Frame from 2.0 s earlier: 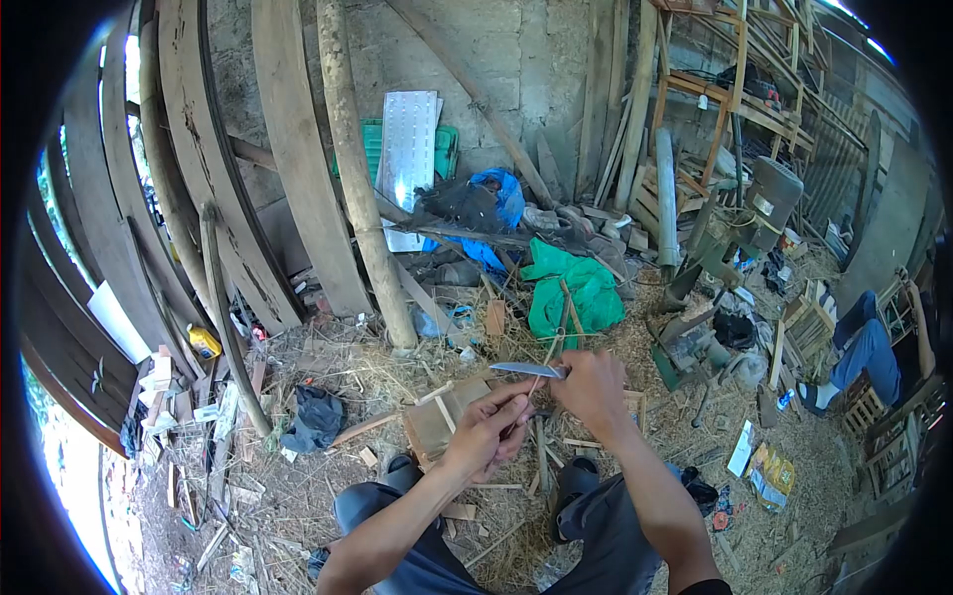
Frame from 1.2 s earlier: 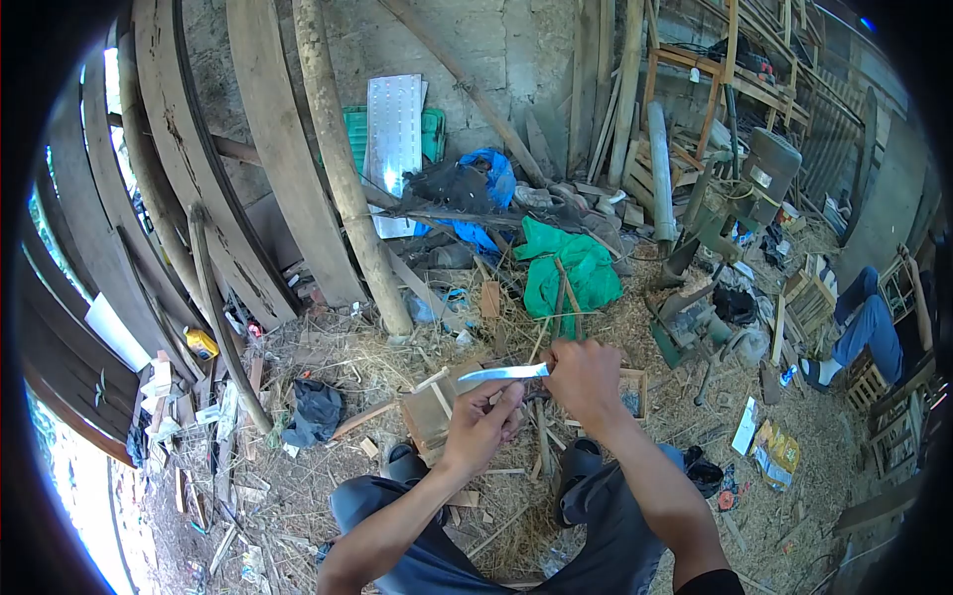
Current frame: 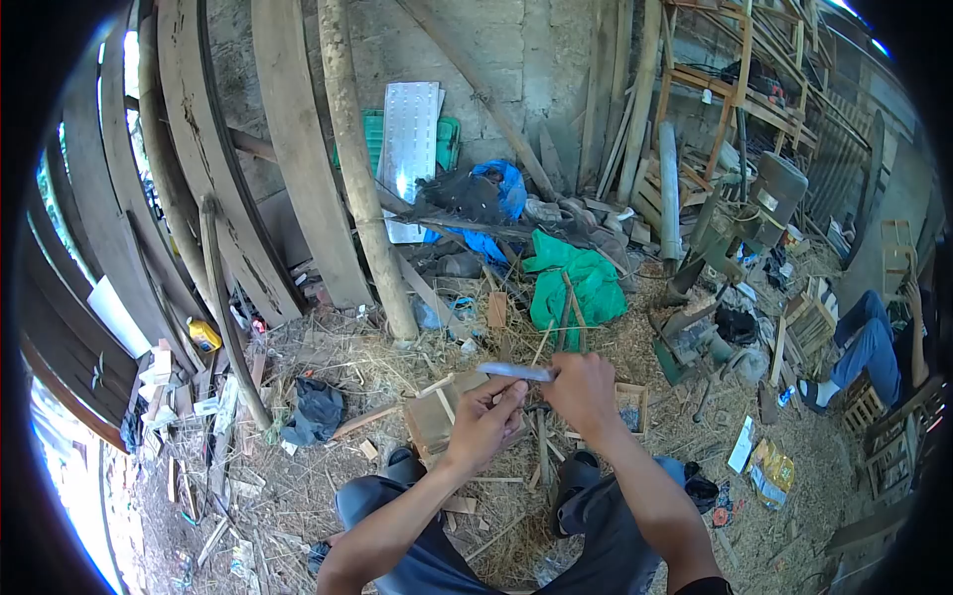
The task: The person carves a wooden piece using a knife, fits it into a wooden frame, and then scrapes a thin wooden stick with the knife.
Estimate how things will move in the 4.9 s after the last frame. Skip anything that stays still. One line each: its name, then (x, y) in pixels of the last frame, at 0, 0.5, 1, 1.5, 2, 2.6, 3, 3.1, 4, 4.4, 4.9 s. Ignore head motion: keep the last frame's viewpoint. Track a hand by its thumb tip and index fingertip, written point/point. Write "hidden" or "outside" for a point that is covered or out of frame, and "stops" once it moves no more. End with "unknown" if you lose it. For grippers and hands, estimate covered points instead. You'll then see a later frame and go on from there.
knife with a dark handle: (529, 373) (532, 381) (559, 336) (584, 321) (522, 367) (586, 333) (535, 358) (543, 350) (591, 326) (549, 355) (565, 346)
thin wooden stick: (524, 385) (527, 387) (517, 378) (516, 386) (522, 381) (498, 369) (521, 377) (521, 376) (517, 380) (528, 387) (532, 386)
left hand: (523, 387)/(534, 373) (522, 388)/(536, 387) (514, 381)/(527, 372) (516, 391)/(527, 378) (520, 381)/(529, 387) (498, 374)/(512, 363) (517, 381)/(530, 370) (518, 381)/(531, 369) (517, 386)/(532, 380) (523, 386)/(536, 372) (529, 393)/(541, 377)
right hand: (547, 373)/(555, 375) (550, 377)/(559, 378) (584, 344)/(589, 347) (595, 333)/(602, 336) (544, 367)/(550, 365) (599, 340)/(607, 342) (555, 359)/(561, 361) (564, 353)/(570, 354) (598, 339)/(604, 339) (566, 360)/(573, 361) (588, 348)/(591, 348)

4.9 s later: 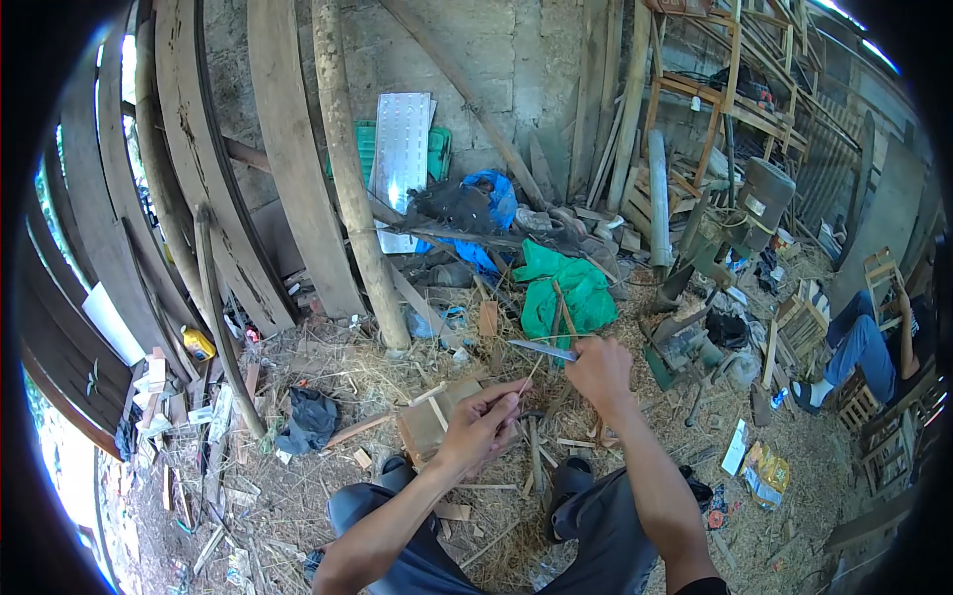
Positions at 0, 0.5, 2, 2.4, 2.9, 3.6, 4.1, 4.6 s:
knife with a dark handle: (554, 353) (540, 350) (541, 353) (545, 356) (539, 352) (578, 340) (593, 327) (536, 370)
thin wooden stick: (521, 391) (519, 392) (521, 387) (503, 376) (514, 391) (510, 389) (529, 393) (477, 368)
left hand: (518, 398)/(529, 383) (516, 397)/(527, 384) (513, 392)/(524, 387) (501, 384)/(508, 365) (511, 400)/(520, 384) (506, 397)/(515, 382) (523, 403)/(530, 395) (470, 363)/(470, 363)
right hand: (576, 354)/(580, 354) (556, 361)/(562, 359) (569, 352)/(578, 354) (556, 357)/(561, 357) (561, 358)/(564, 359) (589, 344)/(599, 347) (547, 356)/(541, 353) (518, 401)/(517, 395)

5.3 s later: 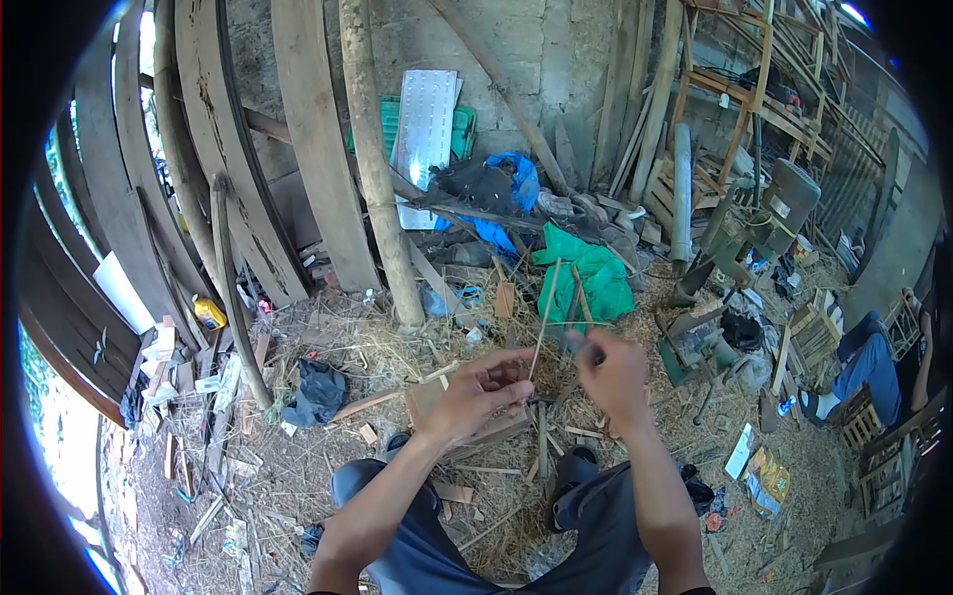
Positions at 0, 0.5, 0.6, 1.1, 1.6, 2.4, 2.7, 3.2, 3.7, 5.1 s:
knife with a dark handle: (578, 342) (533, 377) (543, 376) (624, 313) (545, 373) (543, 377) (560, 366) (584, 346) (547, 386) (564, 377)
thin wooden stick: (543, 327) (552, 327) (561, 329) (582, 358) (563, 328) (559, 328) (572, 337) (549, 329) (568, 336) (582, 346)
left hand: (530, 388)/(535, 362) (540, 390)/(544, 358) (544, 394)/(550, 363) (555, 425)/(566, 389) (546, 398)/(549, 367) (545, 393)/(549, 365) (550, 401)/(559, 379) (539, 397)/(543, 354) (550, 413)/(560, 366) (548, 439)/(562, 406)
right hand: (584, 346)/(587, 336) (555, 377)/(555, 372) (562, 372)/(562, 367) (630, 320)/(633, 320) (567, 362)/(571, 362) (561, 372)/(563, 370) (577, 357)/(579, 356) (596, 349)/(599, 350) (566, 375)/(573, 376) (577, 363)/(583, 369)

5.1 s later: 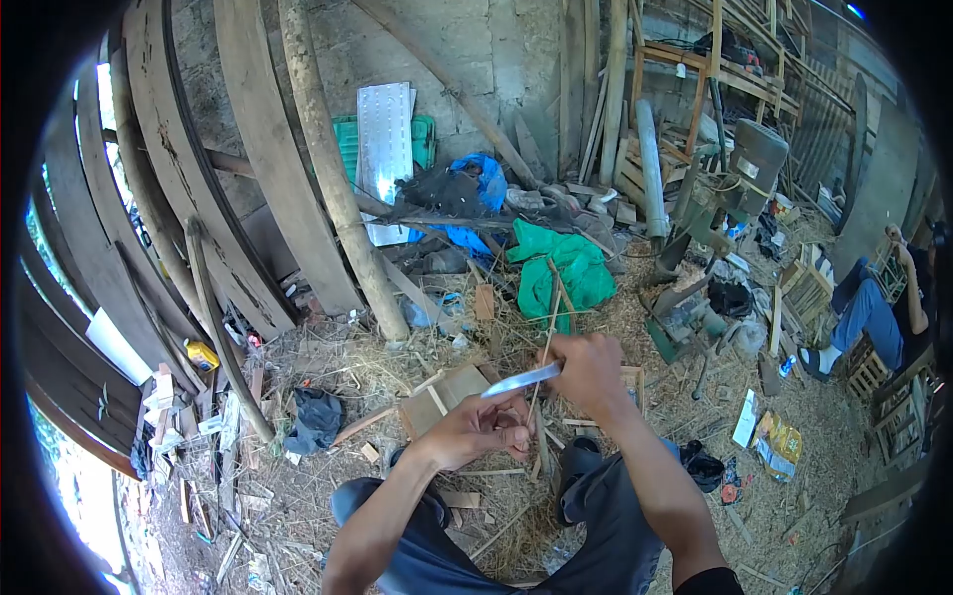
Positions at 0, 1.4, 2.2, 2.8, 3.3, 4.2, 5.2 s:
knife with a dark handle: (536, 375) (521, 359) (609, 295) (504, 356) (514, 360) (520, 366) (638, 314)
thin wooden stick: (546, 342) (511, 323) (492, 335) (511, 318) (539, 334) (530, 332) (514, 336)
left hand: (524, 440)/(535, 405) (502, 386)/(507, 376) (492, 390)/(498, 381) (492, 382)/(493, 376) (499, 391)/(497, 381) (492, 383)/(487, 374) (477, 392)/(477, 384)
right hand: (547, 359)/(554, 364) (534, 359)/(538, 360) (592, 317)/(606, 336) (518, 363)/(505, 350) (528, 365)/(517, 369) (520, 361)/(506, 358) (627, 300)/(618, 300)

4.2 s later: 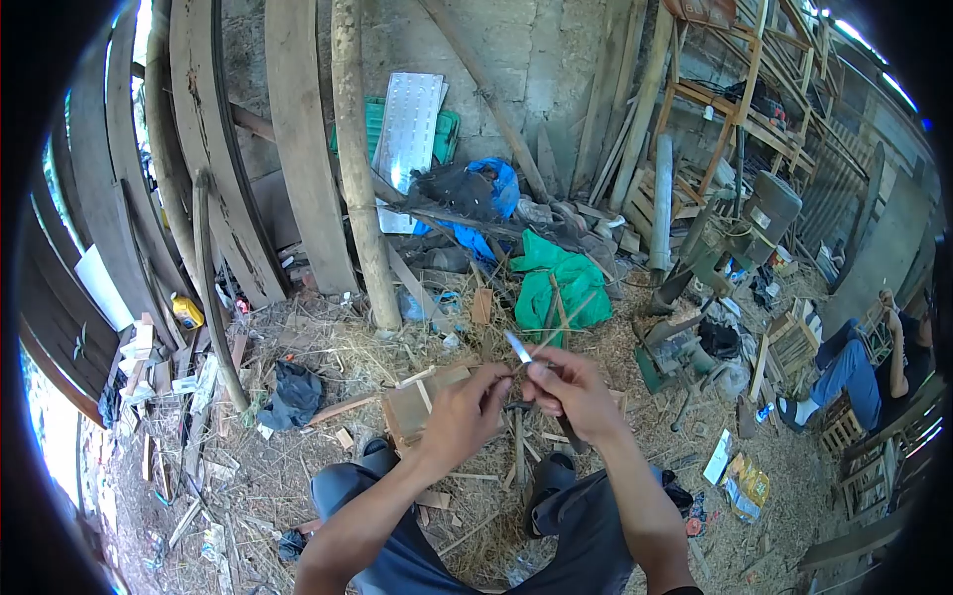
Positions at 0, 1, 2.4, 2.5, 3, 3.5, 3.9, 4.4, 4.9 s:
knife with a dark handle: (535, 372) (646, 339) (538, 369) (535, 368) (560, 354) (598, 359) (559, 353) (560, 355) (641, 328)
thin wooden stick: (548, 341) (534, 342) (525, 347) (543, 343) (548, 361) (524, 341) (542, 356) (544, 360) (530, 358)
left hand: (503, 385)/(499, 375) (487, 392)/(490, 384) (495, 378)/(492, 376) (504, 384)/(503, 382) (511, 390)/(510, 391) (488, 374)/(493, 384) (502, 387)/(506, 396) (503, 384)/(506, 398) (483, 386)/(486, 401)
right hand: (535, 367)/(521, 363) (638, 324)/(629, 323) (539, 356)/(526, 351) (536, 360)/(521, 356) (562, 349)/(551, 356) (598, 331)/(585, 324) (561, 348)/(546, 348) (563, 350)/(549, 351) (643, 316)/(634, 319)

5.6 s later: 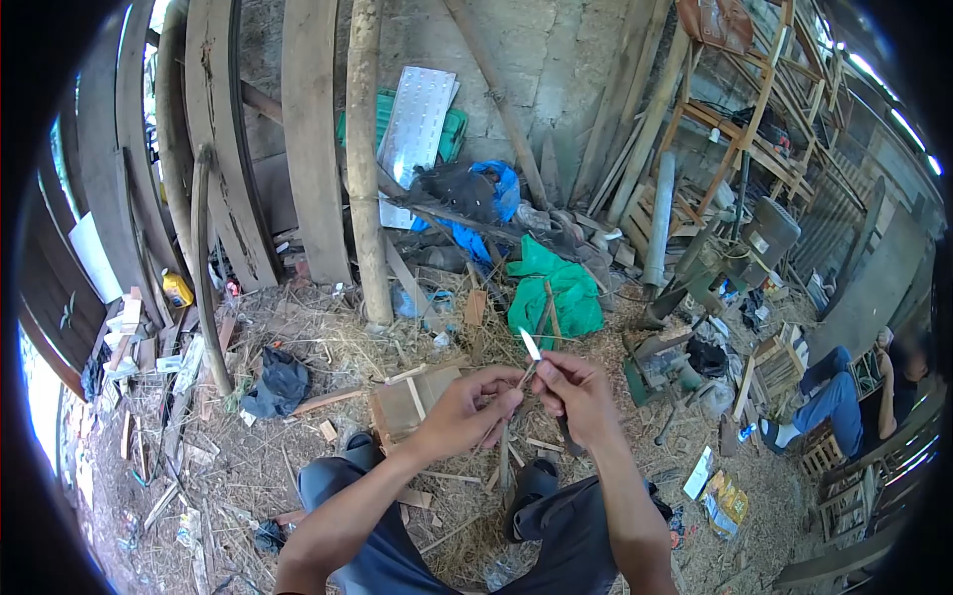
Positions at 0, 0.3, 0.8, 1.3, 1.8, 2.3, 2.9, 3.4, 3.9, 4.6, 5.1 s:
knife with a dark handle: (542, 369) (532, 382) (588, 365) (526, 384) (626, 345) (559, 367) (538, 385) (551, 373) (628, 350) (535, 375) (537, 374)
left hand: (518, 397)/(525, 388) (512, 393)/(513, 387) (518, 387)/(520, 380) (513, 389)/(503, 387) (514, 407)/(504, 404) (516, 403)/(509, 398) (509, 400)/(505, 396) (514, 404)/(514, 399) (499, 392)/(495, 389) (518, 391)/(507, 392) (507, 391)/(498, 393)
right hand: (544, 367)/(533, 359) (533, 379)/(521, 376) (592, 330)/(582, 334) (529, 379)/(515, 369) (618, 335)/(607, 333) (561, 360)/(549, 359) (542, 375)/(529, 378) (553, 363)/(543, 371) (628, 335)/(620, 337) (535, 370)/(526, 376) (536, 371)/(524, 371)

